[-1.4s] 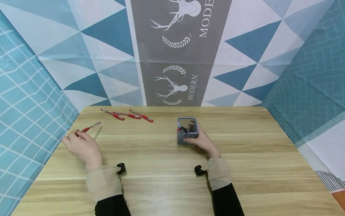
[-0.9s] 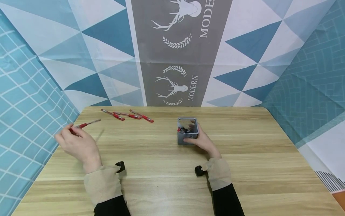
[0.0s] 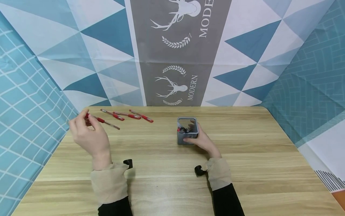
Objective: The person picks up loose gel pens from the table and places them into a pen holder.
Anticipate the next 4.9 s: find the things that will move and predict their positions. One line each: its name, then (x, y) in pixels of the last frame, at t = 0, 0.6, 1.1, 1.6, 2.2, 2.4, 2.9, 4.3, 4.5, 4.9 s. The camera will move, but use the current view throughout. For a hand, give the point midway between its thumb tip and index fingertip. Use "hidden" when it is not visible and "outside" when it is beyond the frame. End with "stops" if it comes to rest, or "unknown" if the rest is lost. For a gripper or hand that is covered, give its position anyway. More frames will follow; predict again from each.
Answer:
red gel pen: (102, 122) (122, 113) (141, 112) (158, 113) (169, 116) (172, 119) (179, 123) (183, 127) stops
left hand: (82, 111) (103, 106) (124, 106) (145, 109) (158, 113) (162, 114) (170, 116) (178, 123) stops

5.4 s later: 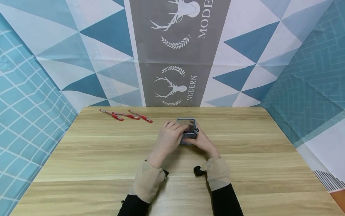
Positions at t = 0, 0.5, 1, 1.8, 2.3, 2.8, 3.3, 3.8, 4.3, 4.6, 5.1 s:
left hand: (182, 128) (182, 128) (183, 128) (152, 117) (149, 122) (149, 124) (147, 121) (145, 122) stops

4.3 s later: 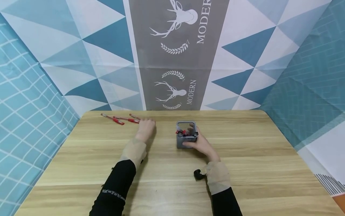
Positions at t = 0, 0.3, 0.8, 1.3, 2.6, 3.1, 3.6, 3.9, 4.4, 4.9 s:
red gel pen: (139, 119) (139, 119) (140, 119) hidden (143, 120) (154, 120) (164, 123) (171, 126) (180, 130) (183, 131)
left hand: (148, 127) (147, 127) (146, 127) (145, 125) (130, 111) (140, 112) (150, 116) (158, 119) (172, 125) (178, 129)

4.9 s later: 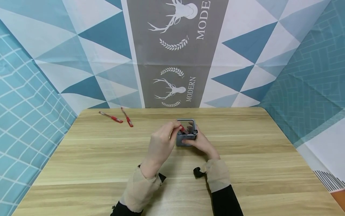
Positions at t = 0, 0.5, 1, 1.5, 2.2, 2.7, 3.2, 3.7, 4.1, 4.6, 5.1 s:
left hand: (178, 127) (180, 127) (183, 130) (184, 132) (182, 132) (183, 133) (179, 129) (168, 122) (158, 118) (142, 116) (130, 120)

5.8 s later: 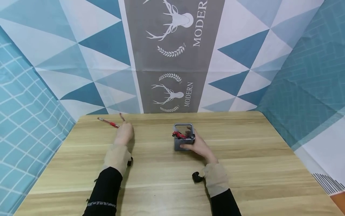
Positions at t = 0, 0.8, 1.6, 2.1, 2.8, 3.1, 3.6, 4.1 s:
red gel pen: (123, 119) (123, 120) (125, 117) (125, 118) (126, 119) (128, 119) (140, 118) (148, 116)
left hand: (125, 128) (124, 129) (121, 121) (119, 118) (119, 114) (122, 111) (134, 110) (145, 113)

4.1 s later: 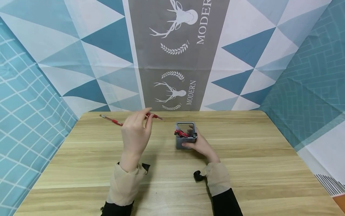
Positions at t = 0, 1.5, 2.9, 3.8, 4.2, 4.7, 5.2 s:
red gel pen: (154, 116) (180, 128) (183, 133) stops
left hand: (148, 111) (177, 126) (178, 130) (177, 133) (177, 131) (161, 123) (139, 120)

